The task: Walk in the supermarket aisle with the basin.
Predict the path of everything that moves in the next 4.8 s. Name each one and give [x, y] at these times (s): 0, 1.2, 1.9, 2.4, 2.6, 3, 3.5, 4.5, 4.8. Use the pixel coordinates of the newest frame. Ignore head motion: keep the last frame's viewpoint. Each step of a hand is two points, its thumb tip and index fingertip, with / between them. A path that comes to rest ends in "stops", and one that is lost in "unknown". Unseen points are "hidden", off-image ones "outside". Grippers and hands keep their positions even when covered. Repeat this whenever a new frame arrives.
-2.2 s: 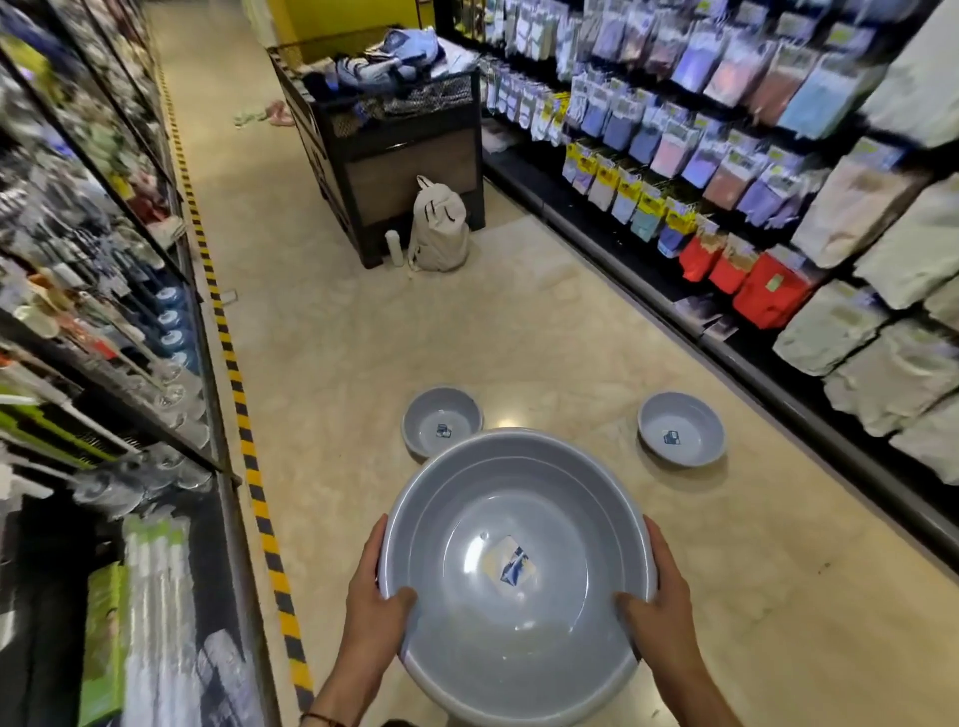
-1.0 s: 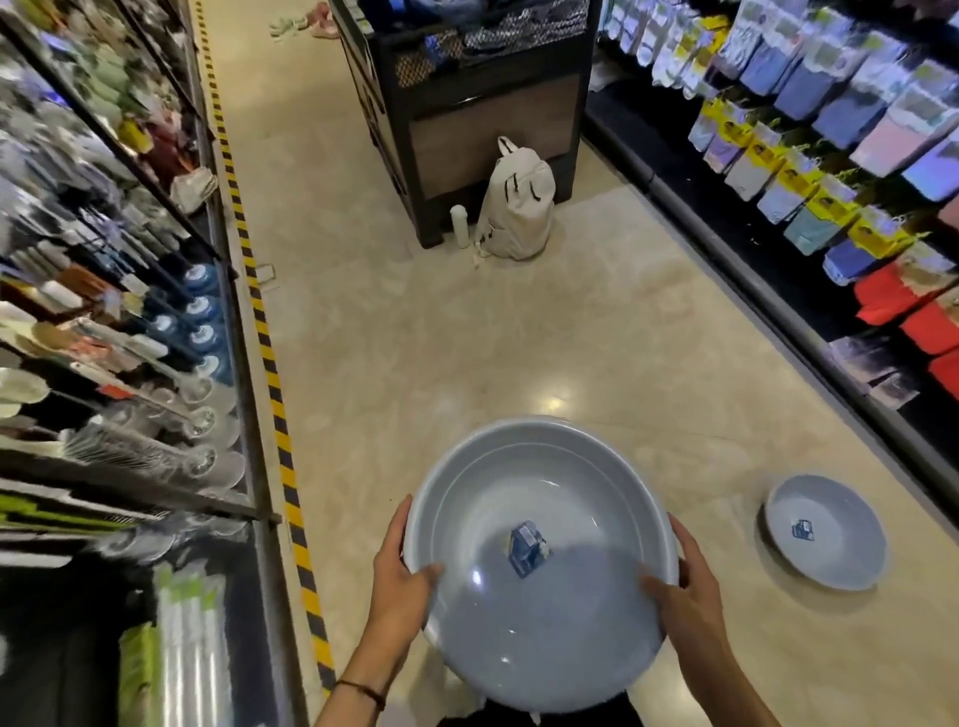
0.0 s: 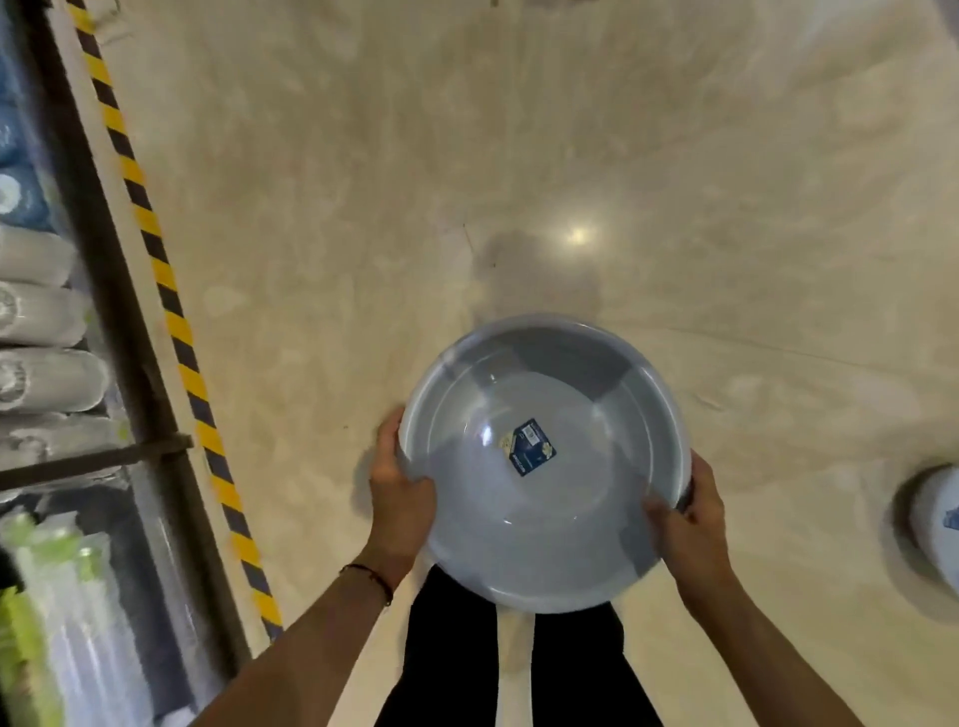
stack of grey-blue and pink plastic basins: [544, 463] [533, 430] [552, 475] outside hidden hidden hidden hidden hidden
left hand: [426, 482]/[408, 416] [463, 446]/[444, 402] [464, 470]/[436, 408] [380, 711]/[342, 512] unknown
right hand: [649, 504]/[667, 450] [586, 455]/[607, 420] [633, 524]/[668, 469] outside unknown

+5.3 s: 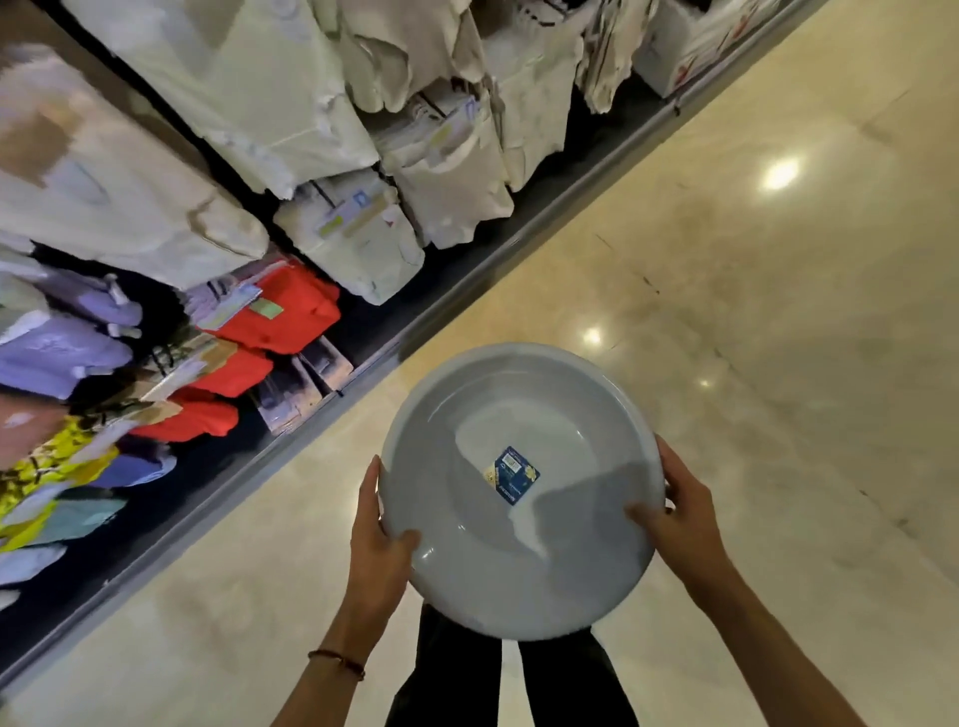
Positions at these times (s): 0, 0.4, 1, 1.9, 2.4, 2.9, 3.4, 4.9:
stack of grey-blue and pink plastic basins: [521, 490] [518, 451] [512, 449] [514, 444] [523, 424] [584, 359] outside hidden
left hand: [413, 536]/[381, 462] [445, 479]/[424, 427] [454, 476]/[442, 437] [468, 460]/[447, 429] [475, 447]/[445, 407] [484, 374]/[443, 302] [729, 222]/outside unknown
right hand: [634, 508]/[635, 429] [583, 470]/[598, 430] [564, 469]/[575, 436] [557, 460]/[575, 429] [575, 440]/[600, 402] [667, 415]/[758, 339] unknown

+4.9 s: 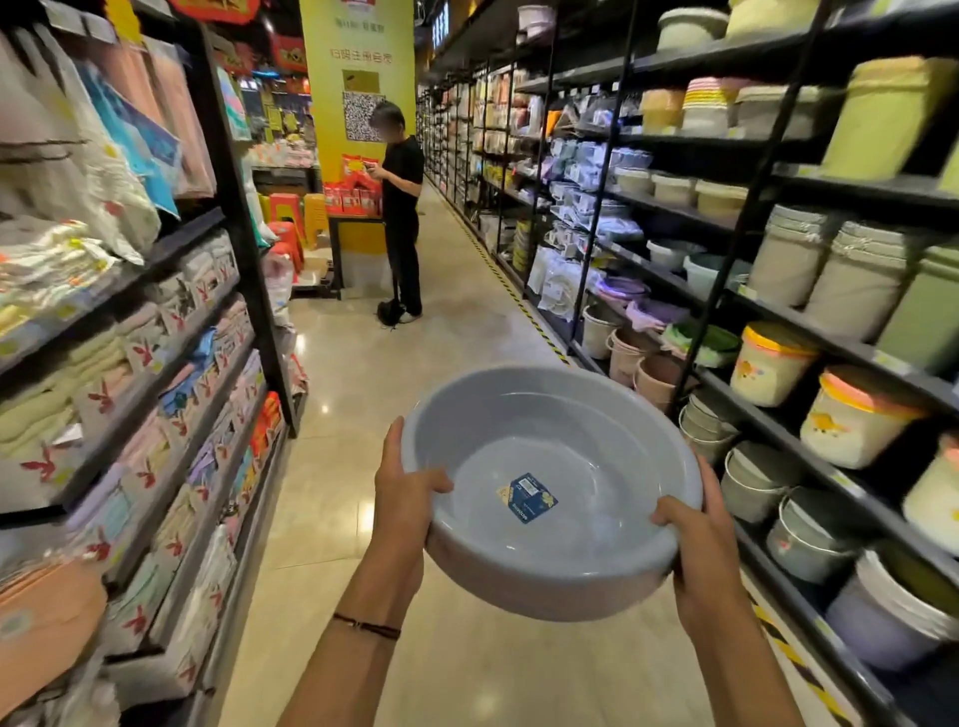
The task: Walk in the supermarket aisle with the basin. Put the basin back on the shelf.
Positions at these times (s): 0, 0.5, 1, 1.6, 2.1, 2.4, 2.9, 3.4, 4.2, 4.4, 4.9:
stack of grey-blue and pink plastic basins: [550, 487] [578, 376] [580, 293] [534, 235] [541, 229] [550, 216] [553, 208] [558, 201] [598, 206] stops
left hand: [448, 484]/[415, 412] [513, 363]/[509, 318] [537, 286]/[532, 264] [506, 230]/[510, 216] [517, 226]/[517, 211] [528, 213]/[531, 199] [539, 204]/[543, 200] [547, 195]/[554, 195] [587, 199]/[592, 199] [590, 204]/[594, 202] [594, 207]/[599, 204]
right hand: [651, 519]/[673, 444] [644, 401]/[688, 365] [624, 305]/[649, 280] [560, 240]/[585, 225] [563, 235]/[580, 219] [570, 222]/[587, 208] [565, 209]/[580, 200] [566, 199]/[582, 196] [606, 212]/[620, 207] stops

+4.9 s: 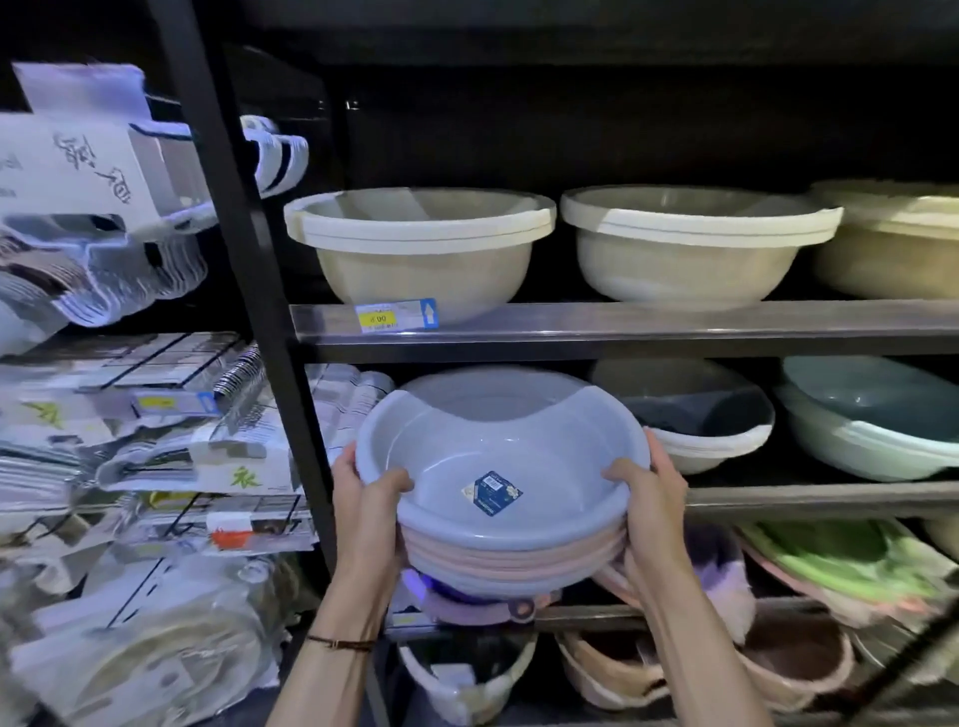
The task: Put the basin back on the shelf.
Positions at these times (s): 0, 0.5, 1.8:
stack of grey-blue and pink plastic basins: [502, 480] [499, 453] [488, 413]
left hand: [408, 480]/[381, 439] [424, 440]/[404, 419] [417, 397]/[405, 383]
right hand: [604, 480]/[607, 431] [586, 428]/[591, 424] [549, 392]/[577, 381]

